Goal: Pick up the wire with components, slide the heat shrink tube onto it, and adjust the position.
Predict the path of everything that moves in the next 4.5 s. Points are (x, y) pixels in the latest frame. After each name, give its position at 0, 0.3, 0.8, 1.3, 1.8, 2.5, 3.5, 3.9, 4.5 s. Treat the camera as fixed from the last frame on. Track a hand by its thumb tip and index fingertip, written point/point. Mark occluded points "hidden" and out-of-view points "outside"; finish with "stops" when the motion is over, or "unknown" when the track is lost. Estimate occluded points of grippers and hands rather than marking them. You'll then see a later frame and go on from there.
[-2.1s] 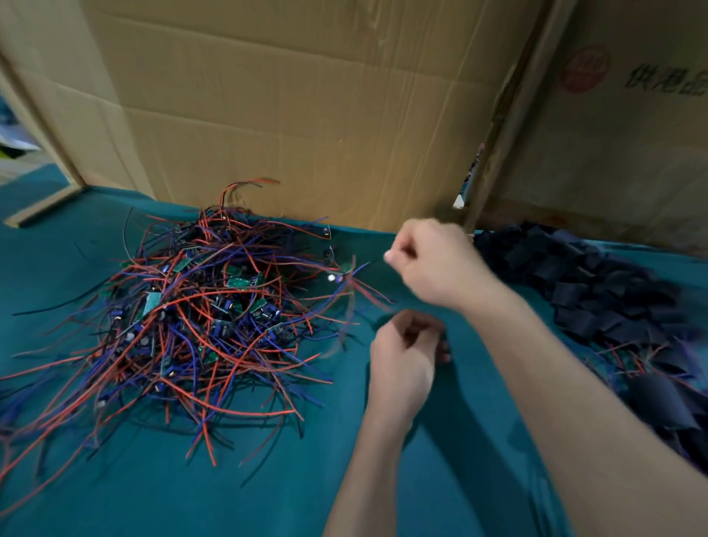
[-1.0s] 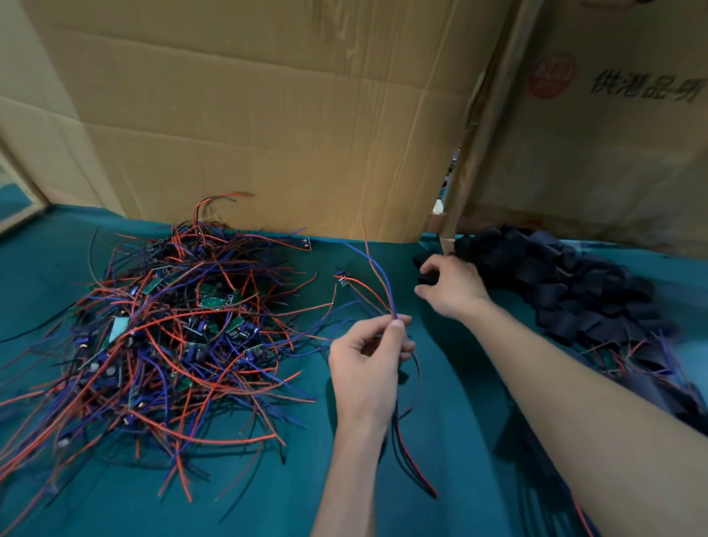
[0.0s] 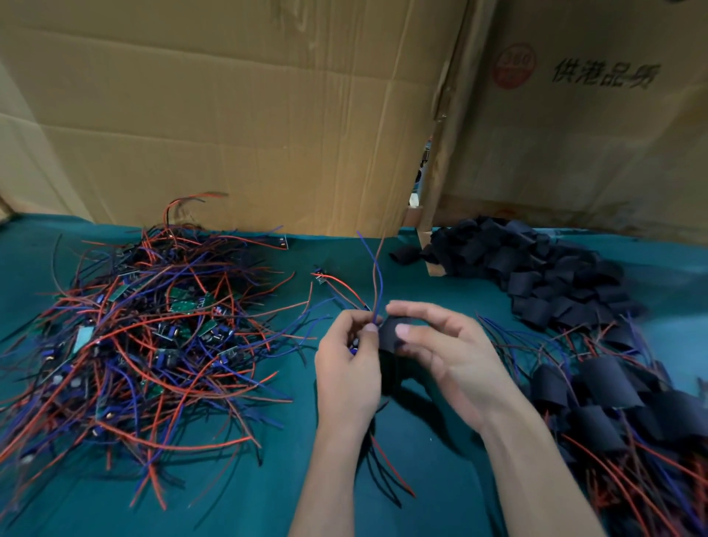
circuit board with blue, brown, red and black wires: (356, 344) (359, 346) (377, 348) (377, 351) (380, 351) (379, 353) (401, 346) (409, 336) hidden
black heat shrink tube: (391, 334) (389, 330) (463, 304) (511, 278) (481, 271) (412, 319) (414, 330) (417, 325) hidden
left hand: (371, 327)/(383, 326) (374, 326)/(385, 324) (384, 339)/(406, 324) (385, 343)/(409, 328) (393, 346)/(411, 326) (396, 340)/(387, 317) (396, 348)/(396, 331) (409, 340)/(401, 334) (388, 341)/(398, 339)
right hand: (390, 344)/(387, 312) (390, 339)/(392, 309) (467, 299)/(480, 289) (527, 271)/(547, 278) (496, 260)/(517, 267) (419, 315)/(428, 302) (419, 321)/(422, 309) (429, 313)/(422, 301) (485, 274)/(479, 241)

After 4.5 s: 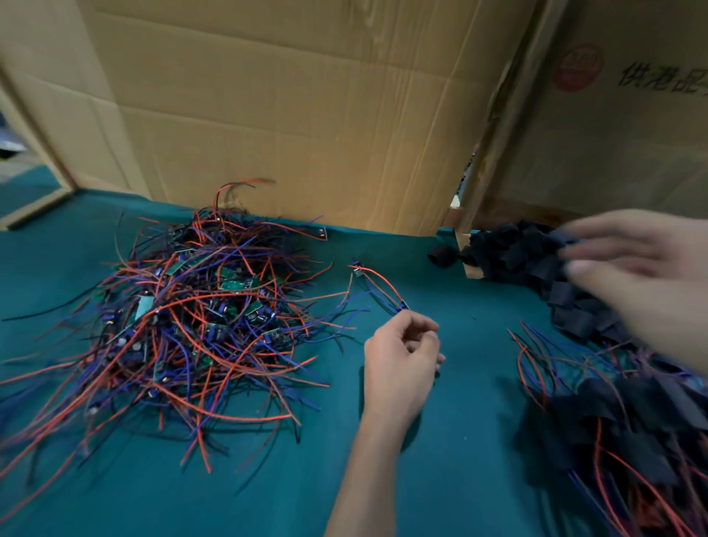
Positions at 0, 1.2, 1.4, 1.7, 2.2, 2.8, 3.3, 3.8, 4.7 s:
circuit board with red and black wires: (400, 307) (420, 334) (424, 341) (423, 337) (417, 335) (404, 336) (428, 345) (438, 355) (447, 363)
small component with blue wires: (357, 268) (377, 251) (307, 175) hidden hidden hidden hidden hidden hidden
black heat shrink tube: hidden hidden hidden hidden (512, 250) (425, 326) (527, 282) (519, 280) (525, 294)
left hand: (425, 338)/(437, 337) (421, 327)/(434, 325) (425, 335)/(442, 338) (421, 333)/(442, 319) (421, 323)/(440, 323) (417, 319)/(430, 313) (432, 335)/(460, 331) (451, 351)/(471, 352) (468, 355)/(480, 352)
right hand: (547, 277)/(540, 244) (393, 255)/(388, 262) (323, 183)/(322, 193) (416, 228)/(415, 224) (509, 262)/(518, 235) (419, 344)/(422, 318) (543, 273)/(554, 286) (532, 271)/(539, 279) (537, 279)/(548, 291)

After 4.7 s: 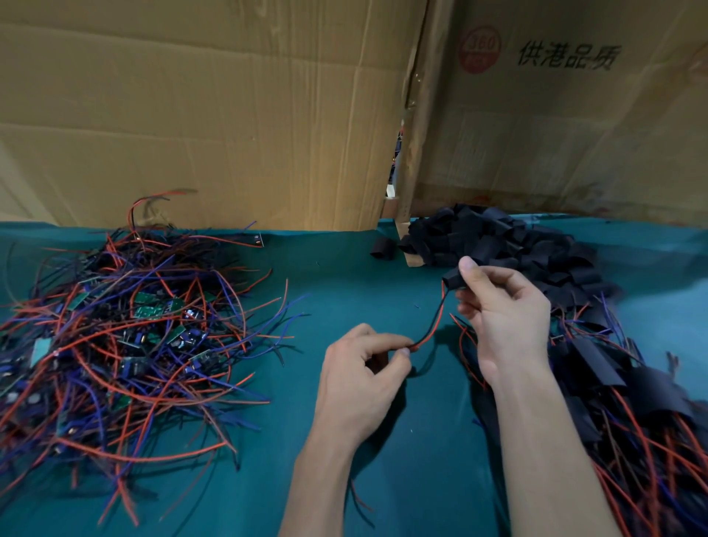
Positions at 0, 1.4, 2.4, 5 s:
circuit board with red and black wires: (384, 359) (359, 343) (373, 316) hidden
black heat shrink tube: (455, 278) (389, 316) (394, 302) hidden
left hand: (406, 347)/(418, 342) (369, 332)/(371, 319) (368, 327)/(365, 319) (364, 330)/(377, 318)
right hand: (463, 261)/(475, 272) (386, 303)/(397, 290) (399, 296)/(393, 283) (289, 174)/(286, 174)

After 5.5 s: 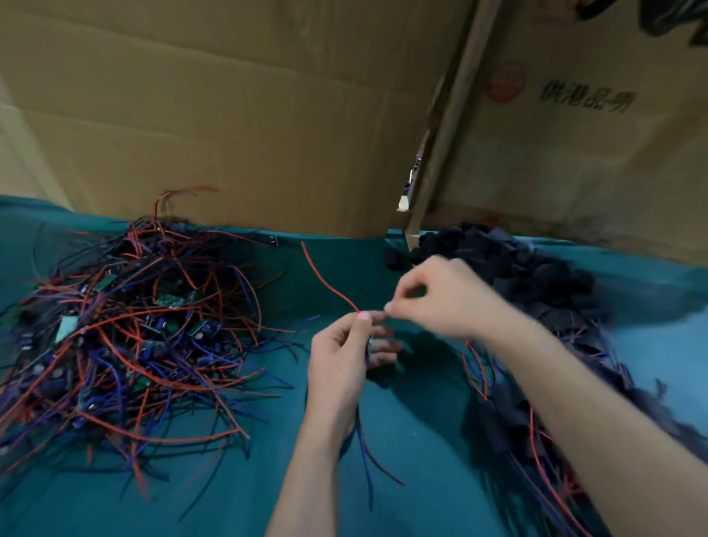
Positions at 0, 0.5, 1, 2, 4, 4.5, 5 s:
circuit board with red, blue and brown wires: (366, 341) (372, 342) (368, 348) (389, 360) hidden hidden hidden
black heat shrink tube: hidden (509, 257) (395, 335) (409, 329) hidden hidden hidden
small circuit board with blue and brown wires: hidden hidden hidden hidden hidden (224, 269) (268, 249)
left hand: (366, 314)/(388, 320) (384, 326)/(390, 315) (377, 324)/(390, 317) (425, 352)/(408, 322) (387, 340)/(396, 341) unknown
right hand: (387, 309)/(398, 314) (505, 269)/(505, 259) (384, 344)/(398, 331) (405, 325)/(416, 311) (369, 282)/(370, 282) (261, 276)/(251, 280) (354, 240)/(339, 237)

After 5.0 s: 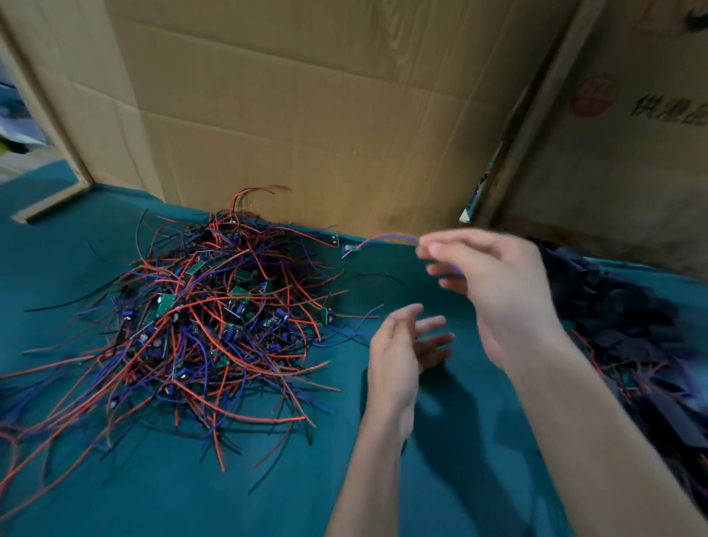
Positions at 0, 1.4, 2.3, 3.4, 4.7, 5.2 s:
small circuit board with blue and brown wires: (350, 250) (446, 327) (421, 316) (458, 351) hidden hidden
black heat shrink tube: hidden (584, 301) (444, 328) (468, 344) hidden hidden
circuit board with red, black and blue wires: hidden hidden hidden hidden (342, 301) (489, 239)
left hand: (410, 315)/(426, 310) (447, 339)/(455, 334) (427, 330)/(434, 321) (454, 350)/(467, 338) unknown
right hand: (433, 249)/(421, 244) (578, 311)/(583, 298) (439, 325)/(435, 288) (472, 329)/(476, 326) (345, 307)/(331, 300) (486, 227)/(496, 207)

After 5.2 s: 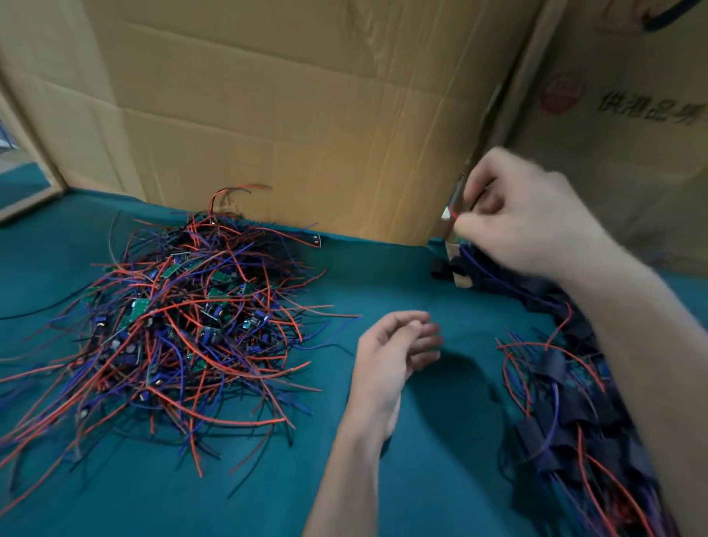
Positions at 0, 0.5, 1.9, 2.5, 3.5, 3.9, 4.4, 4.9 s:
circuit board with red, black and blue wires: (462, 235) (431, 356) (408, 368) (411, 382) (411, 381) (420, 391) stops
black heat shrink tube: hidden hidden (618, 214) (432, 355) (454, 328) (517, 315) (485, 320) (503, 316)
left hand: (419, 328)/(431, 323) (429, 326)/(443, 331) (409, 321)/(417, 328) (419, 330)/(428, 337) (412, 330)/(423, 335) (424, 337)/(438, 340) (425, 339)/(440, 344) (428, 339)/(449, 341)
right hand: (459, 224)/(469, 203) (425, 341)/(416, 302) (573, 231)/(609, 188) (423, 355)/(429, 336) (462, 327)/(473, 310) (535, 316)/(547, 320) (500, 314)/(519, 309) (521, 314)/(553, 317)

